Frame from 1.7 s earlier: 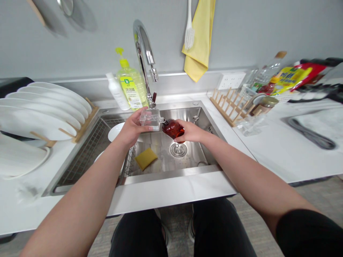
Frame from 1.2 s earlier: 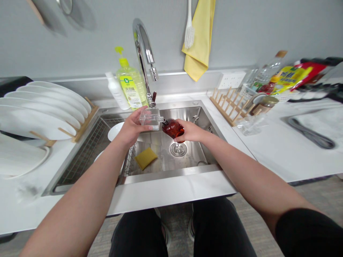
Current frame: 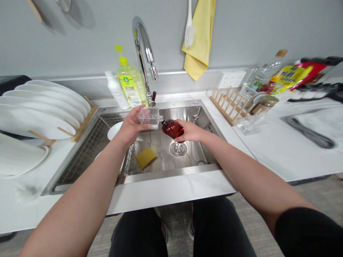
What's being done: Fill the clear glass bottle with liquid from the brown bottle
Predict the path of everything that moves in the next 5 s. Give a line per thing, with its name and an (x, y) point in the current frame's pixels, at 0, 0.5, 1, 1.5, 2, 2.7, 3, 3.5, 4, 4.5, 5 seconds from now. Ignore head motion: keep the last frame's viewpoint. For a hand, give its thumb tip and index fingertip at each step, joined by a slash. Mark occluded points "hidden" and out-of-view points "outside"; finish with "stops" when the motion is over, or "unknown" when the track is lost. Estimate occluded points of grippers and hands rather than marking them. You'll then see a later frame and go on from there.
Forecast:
left hand: (153, 128)/(146, 107) (153, 128)/(145, 107) (153, 128)/(146, 108) (153, 128)/(146, 108) (152, 128)/(146, 108) (153, 129)/(146, 108) (153, 129)/(146, 108) (153, 130)/(147, 108) (153, 128)/(147, 107) (153, 128)/(147, 107) (153, 129)/(141, 113)

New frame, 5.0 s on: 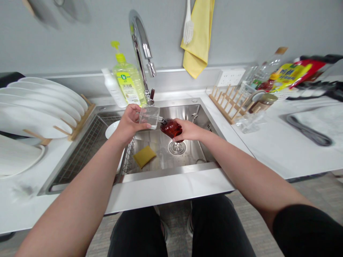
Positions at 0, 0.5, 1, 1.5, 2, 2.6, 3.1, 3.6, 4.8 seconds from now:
clear square bottle: (150, 117) (150, 116) (150, 115) (150, 115) (148, 113) (147, 111) (145, 108) (146, 101) (151, 95)
brown bottle: (171, 128) (171, 129) (170, 130) (169, 130) (169, 130) (167, 130) (164, 129) (165, 125) (165, 125)
left hand: (151, 128)/(139, 111) (151, 127)/(139, 111) (150, 126)/(140, 109) (150, 125)/(139, 108) (149, 124)/(140, 104) (149, 123)/(140, 102) (146, 121)/(134, 96) (146, 115)/(136, 88) (152, 109)/(145, 79)
right hand: (173, 141)/(169, 127) (173, 142)/(170, 128) (171, 143)/(168, 129) (170, 143)/(166, 127) (169, 144)/(165, 126) (166, 144)/(163, 124) (164, 145)/(161, 122) (163, 141)/(162, 119) (163, 140)/(163, 117)

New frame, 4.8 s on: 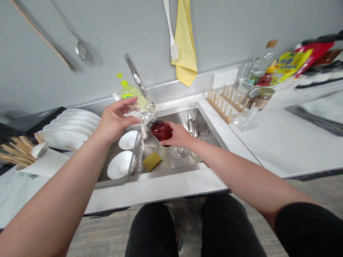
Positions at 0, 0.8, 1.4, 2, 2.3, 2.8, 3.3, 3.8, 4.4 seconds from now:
clear square bottle: (142, 111) (143, 107) (146, 105) stops
left hand: (143, 121)/(137, 100) (146, 118)/(141, 96) (148, 115)/(143, 94) (148, 118)/(146, 94) (149, 118)/(146, 94) (150, 115)/(146, 94) stops

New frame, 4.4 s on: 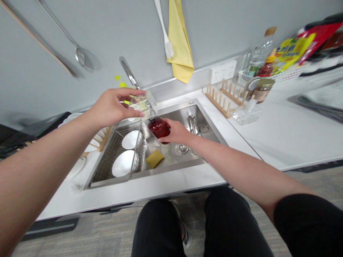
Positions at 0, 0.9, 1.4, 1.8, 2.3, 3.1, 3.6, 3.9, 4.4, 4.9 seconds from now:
clear square bottle: (143, 105) (143, 105) (137, 107) (120, 131) (83, 205) outside outside outside outside (188, 249)
brown bottle: (159, 128) (159, 128) (159, 129) (158, 133) (165, 134) (267, 143) (255, 141) (253, 142) stops
left hand: (147, 114)/(143, 95) (147, 114)/(143, 95) (141, 119)/(135, 99) (118, 134)/(122, 131) (64, 228)/(91, 195) outside/(101, 254) outside/(103, 252) outside outside (60, 210)/(74, 189)
right hand: (158, 141)/(157, 122) (158, 142)/(157, 122) (158, 142)/(156, 123) (158, 147)/(153, 126) (161, 148)/(161, 129) (253, 156)/(260, 131) (239, 154)/(247, 129) (260, 192)/(280, 167) outside/(150, 255) outside/(186, 231)

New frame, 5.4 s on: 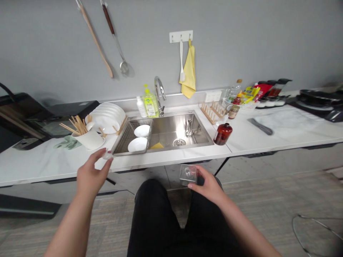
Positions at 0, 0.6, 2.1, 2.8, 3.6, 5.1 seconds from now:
clear square bottle: (189, 175) (184, 189) (186, 208) (185, 210) (188, 218) (86, 153)
white pump cap: (107, 156) (166, 178) (180, 199) (178, 198) (175, 204) (81, 150)
left hand: (112, 160)/(107, 151) (172, 189)/(168, 174) (184, 218)/(178, 185) (182, 214)/(172, 185) (187, 223)/(174, 191) (101, 153)/(78, 151)
right hand: (188, 185)/(190, 169) (185, 202)/(189, 179) (186, 226)/(187, 197) (185, 224)/(187, 196) (184, 236)/(187, 205) (201, 180)/(200, 173)

